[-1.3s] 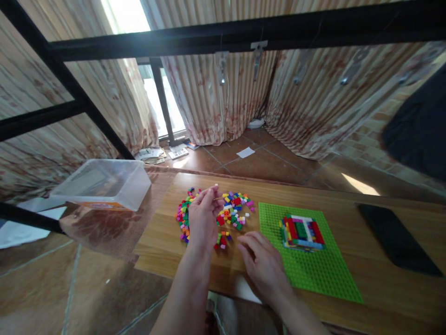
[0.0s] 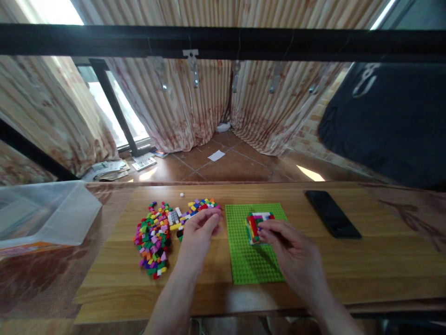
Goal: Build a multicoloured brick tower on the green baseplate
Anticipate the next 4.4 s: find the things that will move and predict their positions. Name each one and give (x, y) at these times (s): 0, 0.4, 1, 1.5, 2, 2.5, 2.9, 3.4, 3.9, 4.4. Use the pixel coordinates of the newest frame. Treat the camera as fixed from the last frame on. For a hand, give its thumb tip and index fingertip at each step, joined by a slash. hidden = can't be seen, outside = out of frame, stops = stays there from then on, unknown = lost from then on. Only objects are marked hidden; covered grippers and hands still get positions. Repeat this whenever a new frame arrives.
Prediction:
small purple brick: (259, 226) (258, 218) (253, 216) (253, 215) (252, 217) (253, 218) hidden hidden hidden hidden
left hand: (222, 215)/(222, 213) (247, 228)/(251, 224) (250, 231)/(258, 227) (249, 232)/(255, 226) (249, 233)/(257, 224) (251, 235)/(257, 223) stops
right hand: (262, 233)/(256, 230) (264, 222)/(257, 219) (260, 222)/(253, 218) (262, 222)/(252, 220) (261, 222)/(253, 218) (259, 219)/(254, 217) (258, 219)/(254, 218) (258, 218)/(254, 221) (258, 216)/(255, 218) (261, 219)/(259, 214)

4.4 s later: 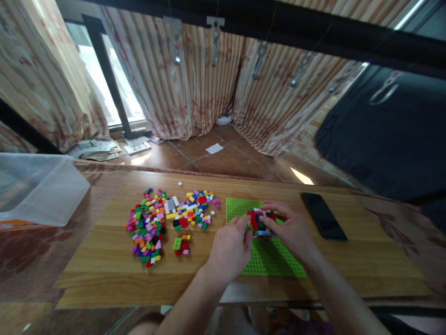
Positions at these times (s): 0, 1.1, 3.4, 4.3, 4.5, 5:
small pink brick: (186, 252) (186, 252) (186, 252) (237, 226) (251, 219) (255, 212)
left hand: (248, 233)/(254, 221) (252, 235)/(255, 218) (288, 267)/(303, 241) (244, 225)/(254, 217) (231, 214)/(234, 207) (244, 236)/(247, 221)
right hand: (261, 215)/(259, 211) (259, 211)/(257, 214) (192, 258)/(192, 256) (227, 232)/(217, 228) (255, 226)/(248, 221) (259, 216)/(253, 211)

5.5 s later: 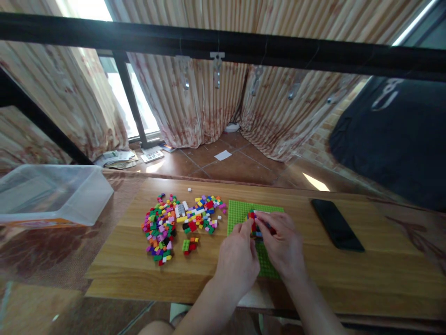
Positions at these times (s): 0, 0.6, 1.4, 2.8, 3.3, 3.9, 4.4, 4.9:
small yellow brick: (197, 240) (197, 240) (197, 240) (197, 240) hidden hidden (263, 219) (257, 222)
left hand: (250, 243)/(256, 222) (249, 241)/(256, 220) (249, 241)/(253, 222) (267, 259)/(276, 241) (258, 246)/(270, 234) (224, 214)/(229, 209) (244, 230)/(242, 219) (256, 242)/(256, 225)
right hand: (260, 221)/(254, 214) (263, 222)/(259, 215) (259, 217)/(264, 208) (203, 245)/(198, 240) unknown

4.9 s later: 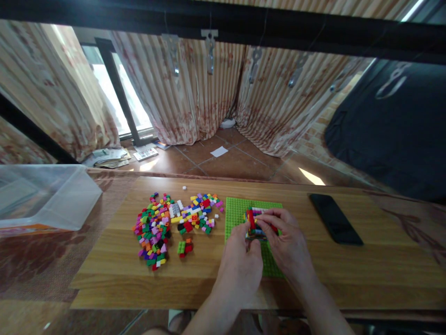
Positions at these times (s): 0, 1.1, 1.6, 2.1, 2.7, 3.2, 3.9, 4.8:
small white brick: (217, 216) (217, 216) (217, 216) (217, 216) (217, 216) (219, 219) (223, 225) (249, 228)
left hand: (255, 241)/(254, 223) (256, 240)/(259, 225) (257, 242)/(258, 225) (251, 233)/(248, 217) (189, 208)/(185, 200) (184, 208)/(183, 201) (217, 215)/(215, 214) (253, 226)/(248, 229)
right hand: (260, 220)/(255, 221) (268, 215)/(264, 212) (258, 215)/(260, 206) (286, 213)/(280, 206) (214, 243)/(204, 238) (216, 227)/(210, 218) (221, 229)/(221, 223) (250, 231)/(246, 231)

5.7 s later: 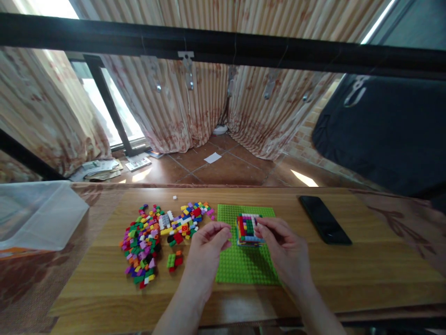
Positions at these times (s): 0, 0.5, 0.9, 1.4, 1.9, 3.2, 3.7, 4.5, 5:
small white brick: (255, 224) (250, 227) (243, 230) hidden hidden hidden hidden (244, 237) (262, 228)
left hand: (234, 228)/(233, 229) (240, 238)/(243, 233) (241, 243)/(249, 230) (237, 248)/(247, 239) (238, 249)/(247, 238) (228, 241)/(237, 231) (240, 237)/(240, 227) (248, 239)/(246, 229) (238, 236)/(241, 227)
right hand: (259, 227)/(255, 222) (254, 231)/(248, 226) (250, 234)/(241, 231) (249, 233)/(238, 230) (249, 233)/(238, 231) (247, 224)/(249, 213) (247, 243)/(239, 232) (250, 245)/(243, 244) (266, 233)/(259, 228)

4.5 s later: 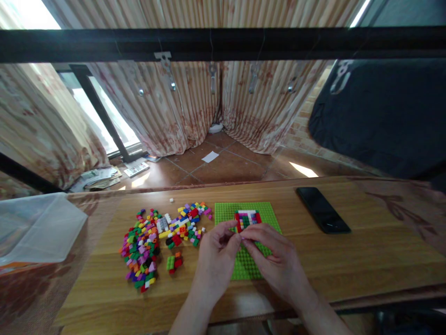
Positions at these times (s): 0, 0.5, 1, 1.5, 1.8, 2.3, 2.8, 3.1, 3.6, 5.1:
small yellow brick: hidden (241, 221) hidden hidden hidden hidden hidden hidden (220, 225) (226, 230)
small white brick: (239, 234) (257, 224) (249, 230) (249, 229) hidden hidden hidden hidden hidden (242, 229)
left hand: (243, 236)/(242, 226) (235, 234)/(237, 224) (237, 241)/(243, 232) (238, 240)/(245, 233) (244, 243)/(255, 238) (247, 245)/(254, 238) (247, 245)/(253, 239) (246, 245)/(252, 241) (222, 230)/(226, 221) (227, 235)/(228, 230)
right hand: (246, 242)/(238, 241) (261, 228)/(255, 224) (252, 233)/(248, 231) (252, 232)/(249, 231) (252, 231)/(249, 230) (257, 226)/(256, 224) (253, 227)/(254, 222) (252, 227)/(252, 221) (261, 221)/(260, 216) (244, 234)/(237, 228)

